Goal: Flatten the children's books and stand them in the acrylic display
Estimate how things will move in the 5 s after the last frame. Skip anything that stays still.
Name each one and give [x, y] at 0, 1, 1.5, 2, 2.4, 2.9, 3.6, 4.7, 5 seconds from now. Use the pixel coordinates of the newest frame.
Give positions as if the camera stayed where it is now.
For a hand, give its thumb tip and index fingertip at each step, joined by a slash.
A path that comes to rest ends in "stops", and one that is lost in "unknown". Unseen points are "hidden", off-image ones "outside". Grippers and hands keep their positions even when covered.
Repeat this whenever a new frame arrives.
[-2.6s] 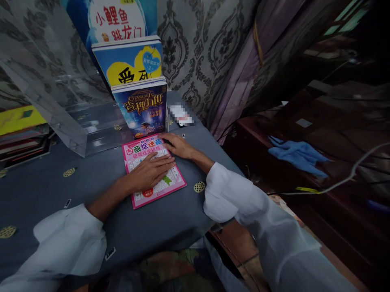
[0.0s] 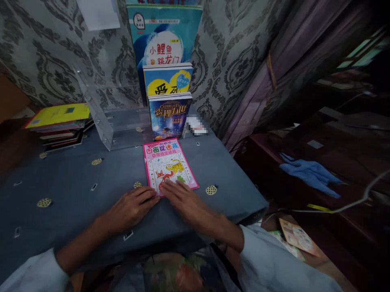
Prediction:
pink children's picture book: [169, 166] [170, 168] [171, 169] [163, 174] [166, 175] [165, 173] [159, 179] [145, 195] [146, 195]
left hand: [151, 205]/[162, 200] [150, 160]/[154, 156] [149, 156]/[150, 149] [146, 158]/[147, 152] [146, 159]/[149, 152] [142, 151]/[141, 145] unknown
right hand: [173, 202]/[157, 191] [174, 161]/[170, 151] [177, 151]/[172, 145] [173, 156]/[169, 148] [175, 150]/[171, 144] [174, 152]/[171, 145] [163, 157]/[164, 148] [173, 218]/[151, 218] [113, 199]/[107, 187]

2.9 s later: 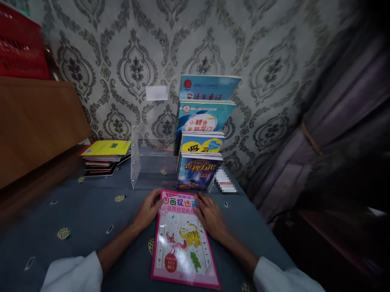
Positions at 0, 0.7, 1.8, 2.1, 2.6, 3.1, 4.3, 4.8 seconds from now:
pink children's picture book: [182, 234] [175, 240] [158, 266] [158, 263] [159, 261] [158, 269] [128, 105] [145, 96]
right hand: [195, 207]/[192, 196] [184, 212]/[185, 200] outside [123, 256]/[119, 235] [150, 249]/[152, 219] outside unknown

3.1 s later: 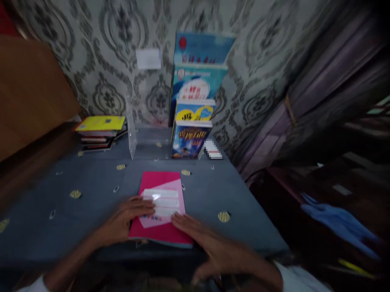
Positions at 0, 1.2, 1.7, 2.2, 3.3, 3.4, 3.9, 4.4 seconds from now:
pink children's picture book: [161, 205] [123, 57] [140, 54] [145, 55] [150, 74] stops
left hand: [146, 243]/[156, 210] [86, 19]/[100, 42] [111, 19]/[119, 32] [118, 13]/[127, 35] [137, 52]/[139, 64] [138, 54]/[137, 63] [139, 52]/[135, 55] [143, 56]/[140, 59]

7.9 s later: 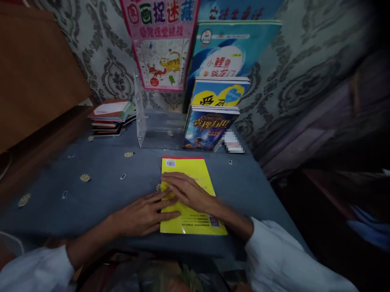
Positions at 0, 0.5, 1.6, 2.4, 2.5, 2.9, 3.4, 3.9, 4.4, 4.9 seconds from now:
left hand: [160, 223]/[178, 215] [162, 220]/[182, 214] [176, 173]/[177, 166] [201, 167]/[208, 164] [201, 167]/[209, 164] [200, 166]/[206, 161] [200, 167]/[208, 165] [201, 168]/[208, 166] [206, 171]/[209, 164] [207, 172]/[212, 169]
right hand: [169, 185]/[159, 179] [176, 172]/[173, 160] [206, 166]/[200, 155] [217, 163]/[207, 151] [218, 163]/[208, 151] [216, 166]/[207, 151] [216, 166]/[207, 154] [217, 168]/[204, 158] [217, 181]/[203, 172] [217, 182]/[203, 174]

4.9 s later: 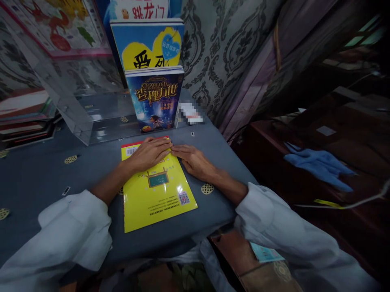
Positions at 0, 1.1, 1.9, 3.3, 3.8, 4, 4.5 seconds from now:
yellow book with red edge: [157, 181] [155, 176] [153, 169] stops
left hand: [169, 152]/[175, 147] [169, 156]/[176, 151] [166, 155]/[174, 150] [174, 181]/[181, 171] [178, 192]/[184, 181] [182, 207]/[185, 189] [176, 222]/[175, 198]
right hand: [181, 158]/[166, 155] [181, 165]/[167, 160] [181, 167]/[168, 162] [193, 190]/[175, 183] [197, 200]/[179, 191] [198, 205]/[179, 195] [199, 207]/[181, 196]

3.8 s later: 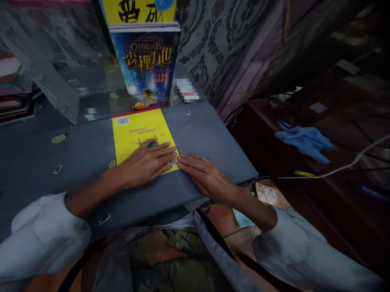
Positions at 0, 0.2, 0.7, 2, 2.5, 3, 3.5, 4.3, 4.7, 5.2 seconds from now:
yellow book with red edge: [144, 144] [146, 145] [145, 144] [137, 140] [143, 142] [146, 144] [149, 145] [149, 148] [151, 156] [154, 187]
left hand: [172, 167]/[178, 158] [176, 181]/[180, 165] [171, 193]/[169, 173] [121, 191]/[128, 179] [121, 179]/[129, 168] [123, 164]/[129, 155] [122, 148]/[127, 140] [121, 127]/[124, 119] [121, 134]/[126, 126] [122, 161]/[130, 150]
right hand: [190, 174]/[173, 166] [192, 178]/[174, 169] [193, 180]/[176, 169] [121, 182]/[111, 177] [120, 168]/[112, 164] [120, 149]/[110, 147] [118, 132]/[108, 130] [154, 120]/[145, 117] [165, 134]/[155, 127] [188, 210]/[172, 174]

